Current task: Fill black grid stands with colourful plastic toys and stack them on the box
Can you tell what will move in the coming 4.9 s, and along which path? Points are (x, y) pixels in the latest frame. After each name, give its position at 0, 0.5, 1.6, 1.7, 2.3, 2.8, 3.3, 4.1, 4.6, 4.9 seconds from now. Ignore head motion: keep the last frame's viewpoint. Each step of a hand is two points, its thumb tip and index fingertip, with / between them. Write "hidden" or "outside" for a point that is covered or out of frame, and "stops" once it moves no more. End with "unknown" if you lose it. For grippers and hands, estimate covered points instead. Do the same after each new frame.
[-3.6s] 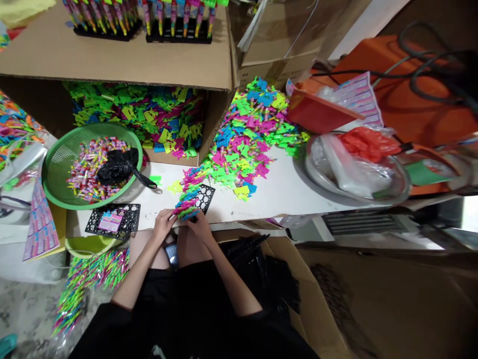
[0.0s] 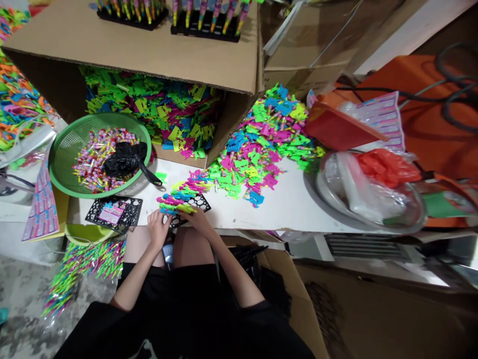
yellow plastic toy: (186, 209) (183, 209) (176, 208) (177, 207) hidden hidden hidden hidden hidden hidden
green plastic toy: hidden hidden hidden hidden (227, 182) (220, 190) (207, 201) (187, 203) (180, 202) (179, 202)
left hand: (171, 215)/(168, 216) (170, 215)/(167, 215) (169, 215)/(164, 213) (169, 215)/(164, 213) (162, 210)/(160, 212) stops
right hand: (178, 213)/(177, 212) (177, 213)/(175, 212) (175, 212)/(170, 207) (174, 212)/(168, 207) (226, 196)/(228, 186) (230, 197)/(223, 193) (206, 208)/(208, 208) (179, 207)/(178, 207) (178, 207)/(177, 207) (179, 208)/(180, 211)

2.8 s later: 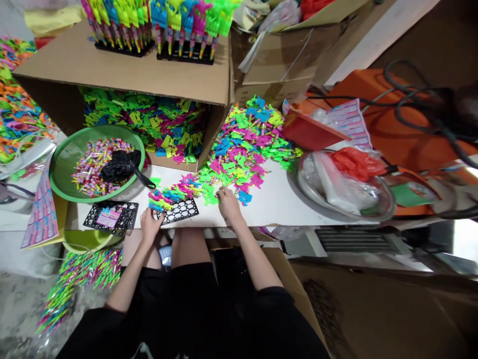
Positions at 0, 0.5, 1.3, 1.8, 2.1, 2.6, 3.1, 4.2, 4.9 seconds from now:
green plastic toy: (211, 191) (199, 202) (181, 205) (175, 205) (173, 205) hidden hidden hidden hidden
left hand: (162, 214)/(156, 214) (162, 214)/(157, 214) (161, 215)/(157, 215) (161, 214)/(157, 215) (161, 214)/(157, 214) (160, 214)/(157, 214) (159, 214)/(157, 215) (159, 214)/(157, 215) (167, 212)/(170, 204)
right hand: (221, 197)/(215, 195) (198, 208)/(201, 208) (174, 209)/(173, 209) (173, 209)/(173, 209) (174, 210)/(175, 213) (173, 204)/(176, 199) (171, 201)/(172, 199) (171, 209)/(168, 204) (178, 203)/(173, 200)

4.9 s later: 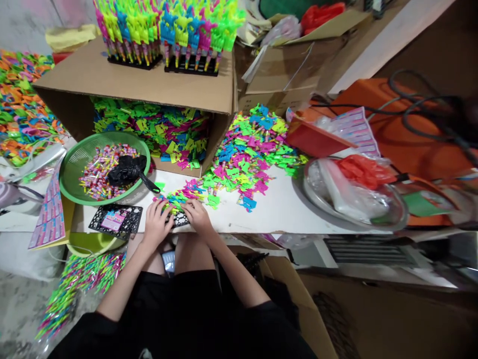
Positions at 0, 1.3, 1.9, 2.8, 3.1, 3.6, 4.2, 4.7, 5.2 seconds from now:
green plastic toy: (213, 200) (214, 198) (203, 207) (189, 205) (187, 204) hidden hidden hidden hidden
green plastic toy: hidden hidden hidden hidden hidden hidden (210, 187) (219, 196) (202, 207)
left hand: (173, 216)/(175, 208) (172, 197)/(168, 199) (183, 207)/(185, 200) (182, 211)/(185, 205) (181, 212)/(186, 205) (166, 219)/(170, 209) (172, 244)/(175, 228) stops
right hand: (184, 208)/(178, 205) (220, 191)/(214, 191) (196, 211)/(195, 208) (184, 210)/(184, 212) (183, 211)/(183, 212) unknown

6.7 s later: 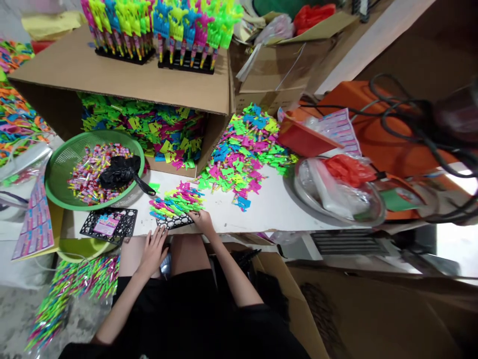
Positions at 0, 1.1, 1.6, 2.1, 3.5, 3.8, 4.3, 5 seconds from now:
blue plastic toy: (243, 202) (243, 202) (243, 202) (243, 202) (224, 208) (233, 211) (207, 209) (203, 207)
right hand: (188, 211)/(189, 217) (188, 211)/(186, 215) (187, 211)/(185, 213) (186, 212)/(186, 214) (241, 212)/(235, 206) (228, 212)/(227, 210) (195, 211)/(196, 210) (191, 210)/(192, 211)

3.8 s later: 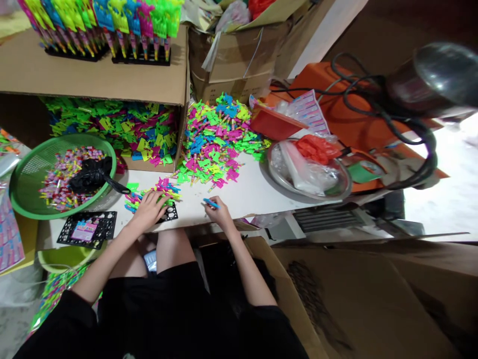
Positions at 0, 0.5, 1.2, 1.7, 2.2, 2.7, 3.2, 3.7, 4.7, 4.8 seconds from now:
blue plastic toy: (211, 203) (184, 204) (181, 203) (179, 203) (176, 201) (177, 201) (178, 205) (176, 204) stops
left hand: (166, 206)/(170, 197) (166, 207)/(171, 198) (165, 207)/(170, 198) (166, 208)/(171, 199) (163, 196)/(167, 192) (164, 195)/(162, 193) (164, 194)/(161, 193) (164, 194)/(162, 193) (161, 201)/(164, 192) (158, 202)/(161, 192)
right hand: (205, 205)/(205, 203) (173, 208)/(176, 206) (171, 207)/(173, 208) (171, 207)/(171, 205) (170, 207)/(171, 203) (171, 208)/(172, 206) (171, 209)/(171, 207) (171, 209)/(171, 207) (194, 198)/(193, 196) (203, 193)/(202, 190)

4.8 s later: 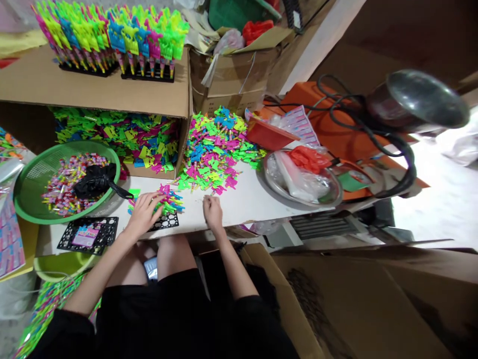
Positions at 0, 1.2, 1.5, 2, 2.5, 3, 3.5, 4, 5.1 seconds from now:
pink plastic toy: (218, 189) (155, 228) (154, 227) (149, 226) (147, 226) stops
green plastic toy: hidden hidden hidden hidden hidden hidden (204, 185) (199, 192) (162, 225)
left hand: (162, 207)/(165, 197) (154, 250)/(153, 236) (153, 250)/(154, 236) (145, 234)/(145, 228) (145, 233)/(145, 229) stops
right hand: (204, 200)/(203, 197) (148, 229)/(146, 228) (149, 230)/(148, 228) (148, 230)/(146, 229) (147, 230)/(146, 228) (188, 208)/(187, 212) (195, 193)/(196, 195) (203, 205)/(205, 204) (154, 226)/(151, 227)

